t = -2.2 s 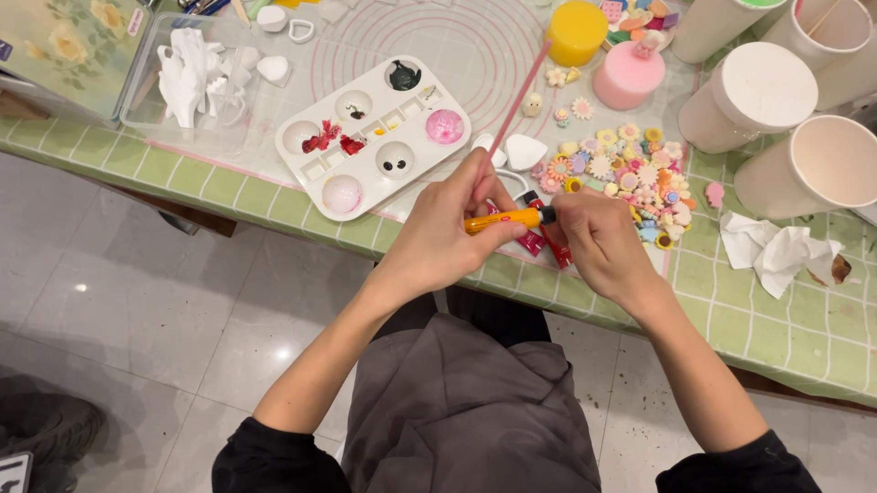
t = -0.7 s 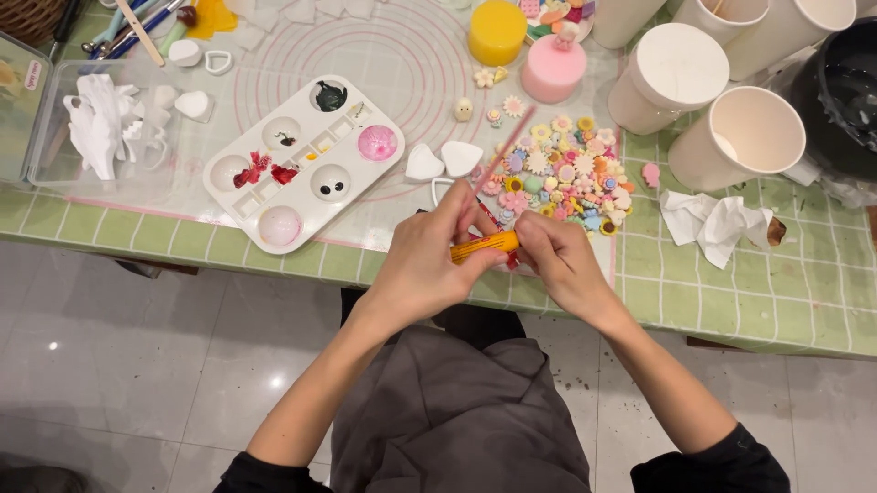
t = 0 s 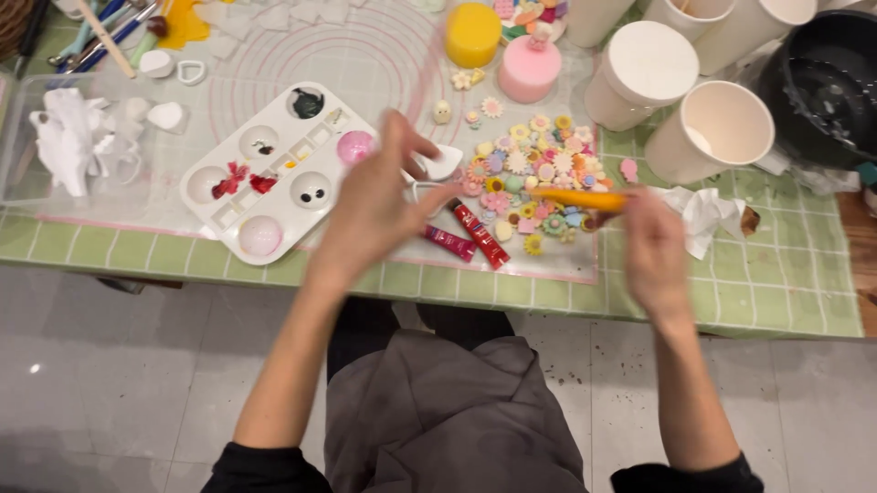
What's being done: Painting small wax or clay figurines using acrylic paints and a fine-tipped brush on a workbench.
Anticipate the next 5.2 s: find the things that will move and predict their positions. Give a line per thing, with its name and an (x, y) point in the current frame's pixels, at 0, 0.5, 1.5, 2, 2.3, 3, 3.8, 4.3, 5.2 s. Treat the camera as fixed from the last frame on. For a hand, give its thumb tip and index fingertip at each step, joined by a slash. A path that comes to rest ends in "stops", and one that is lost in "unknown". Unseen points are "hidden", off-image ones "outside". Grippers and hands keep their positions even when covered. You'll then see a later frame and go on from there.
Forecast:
yellow paint tube: (586, 200) (681, 201) (655, 192) stops
pink fine-tipped paintbrush: (425, 85) (416, 35) (407, 37) (169, 99) (117, 170) (205, 144) (215, 141) (212, 142) (195, 160)
small white chick figurine: (441, 112) (441, 112) (449, 143) (453, 164) (462, 160) stops
left hand: (462, 196)/(416, 148) (419, 127)/(403, 78) (441, 152)/(406, 109) (209, 110)/(294, 122) (138, 154)/(190, 161) (246, 139)/(249, 143) (253, 142)/(255, 144) (256, 140)/(259, 144) (257, 135)/(264, 137)
right hand: (631, 197)/(602, 219) (719, 222)/(714, 224) (488, 120)/(453, 134) (467, 152)/(430, 158) (479, 151)/(446, 153) stops

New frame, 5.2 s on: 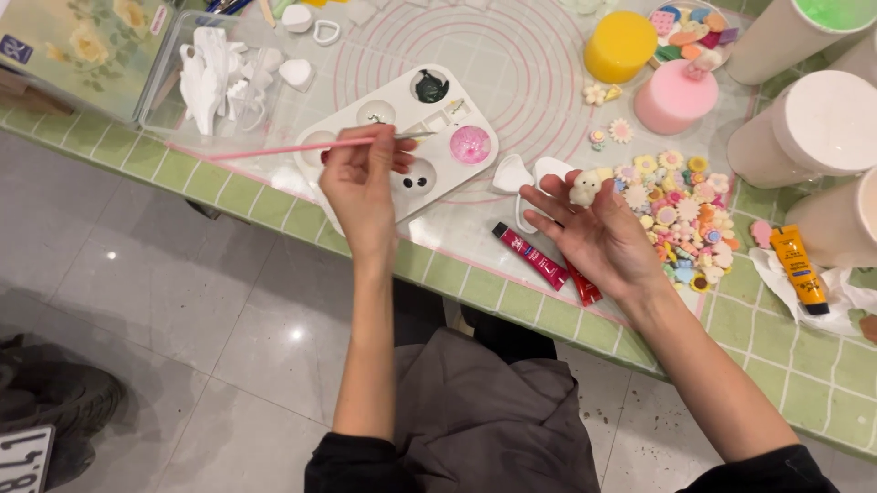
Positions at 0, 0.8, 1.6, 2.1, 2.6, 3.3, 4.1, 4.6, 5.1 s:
pink fine-tipped paintbrush: (322, 145) (465, 188) (475, 211) (475, 197) (474, 185) (476, 192) (479, 203) (479, 206) (483, 209)
small white chick figurine: (584, 188) (604, 181) (601, 181) (605, 182) stops
left hand: (385, 130)/(390, 131) (537, 177)/(544, 175) (559, 190)/(560, 183) (556, 181)/(559, 177) (550, 177)/(552, 176) (557, 182)/(559, 179) (564, 184)/(567, 181) (561, 185)/(564, 181) (569, 188)/(570, 182)
right hand: (613, 185)/(567, 182) (633, 177)/(588, 169) (632, 185)/(591, 172) (633, 183)/(590, 171) (634, 185)/(591, 170) (635, 185)/(593, 171) (634, 185)/(593, 173) (637, 182)/(594, 174) (642, 185)/(597, 173)

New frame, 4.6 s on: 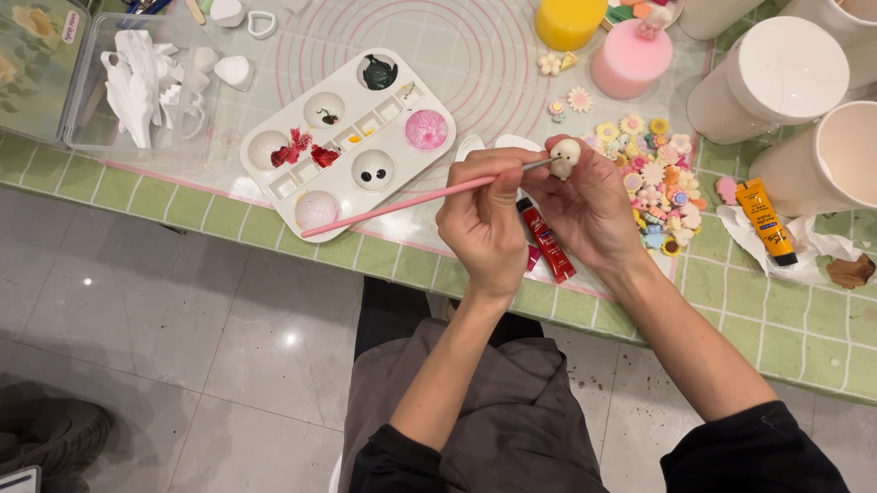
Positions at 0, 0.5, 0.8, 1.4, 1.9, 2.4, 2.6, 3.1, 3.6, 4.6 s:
pink fine-tipped paintbrush: (429, 197) (433, 200) (434, 201) (436, 203) (438, 206) (442, 207) (440, 207) (441, 210) (441, 210) (255, 129)
left hand: (511, 167)/(515, 161) (519, 169)/(521, 162) (516, 169)/(520, 163) (523, 171)/(524, 166) (523, 172)/(524, 166) (527, 171)/(528, 166) (527, 172)/(528, 165) (527, 173)/(527, 170) (523, 174)/(526, 169) (311, 131)/(307, 135)

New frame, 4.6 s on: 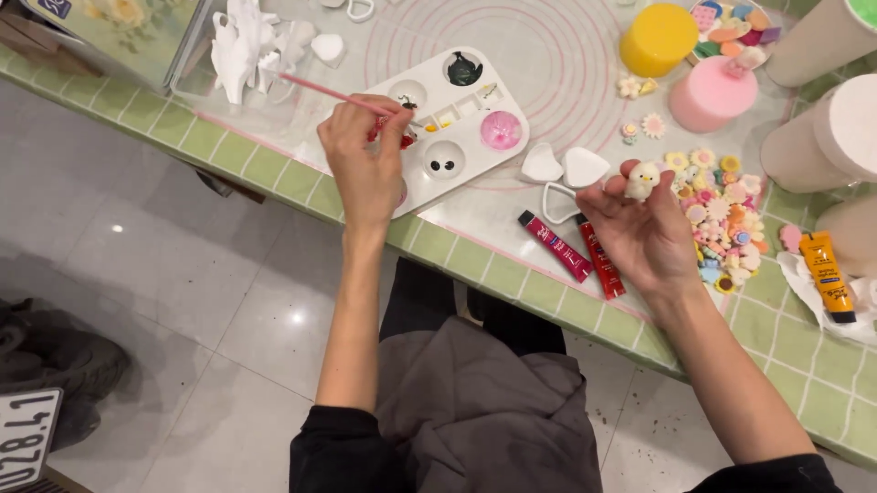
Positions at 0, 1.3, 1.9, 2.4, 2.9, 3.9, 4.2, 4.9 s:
pink fine-tipped paintbrush: (355, 101) (324, 107) (503, 180) (516, 205) (517, 207) stops
left hand: (403, 112)/(398, 115) (414, 109)/(416, 112) (598, 178)/(592, 170) (615, 182)/(607, 176) (622, 181)/(611, 176) stops

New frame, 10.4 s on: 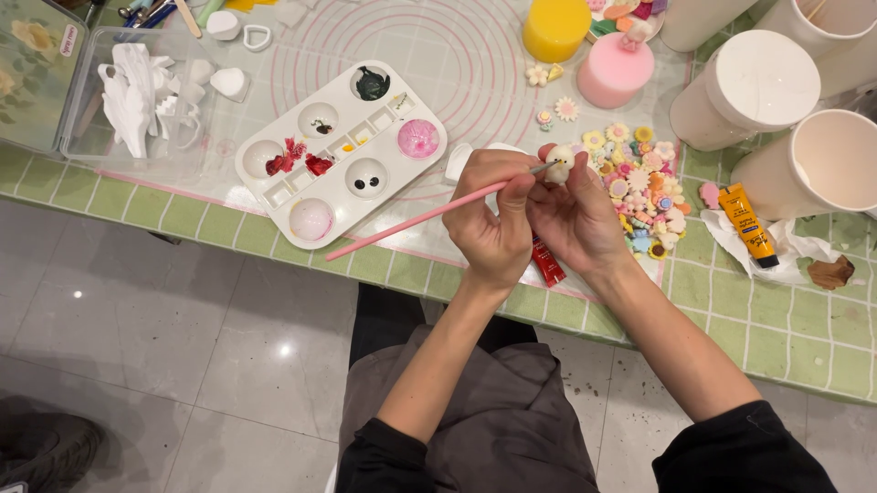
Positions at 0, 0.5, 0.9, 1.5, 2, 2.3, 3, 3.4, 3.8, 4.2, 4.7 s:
pink fine-tipped paintbrush: (440, 211) (388, 66) (509, 54) (611, 49) (641, 36) (598, 46) (568, 73) (578, 75) (568, 77) (480, 37) (432, 42)
small white chick figurine: (559, 164) (569, 165) (567, 163) (571, 162) (576, 162) (575, 170) (583, 196) (587, 201) (584, 200) (583, 152) (573, 147)
left hand: (532, 174)/(523, 170) (416, 80)/(460, 96) (548, 138)/(505, 139) (555, 192)/(578, 138) (559, 185)/(555, 135) (566, 185)/(567, 127) (539, 201)/(527, 166) (571, 213)/(541, 171) (570, 202)/(546, 166) (488, 75)/(518, 98) (460, 69)/(493, 93)
right hand: (590, 159)/(545, 153) (597, 155)/(550, 151) (597, 155)/(550, 151) (601, 151)/(554, 145) (609, 148)/(550, 130) (610, 153)/(547, 131) (617, 169)/(532, 142) (614, 164)/(536, 151) (614, 167)/(535, 152) (611, 146)/(567, 140) (604, 148)/(567, 132)

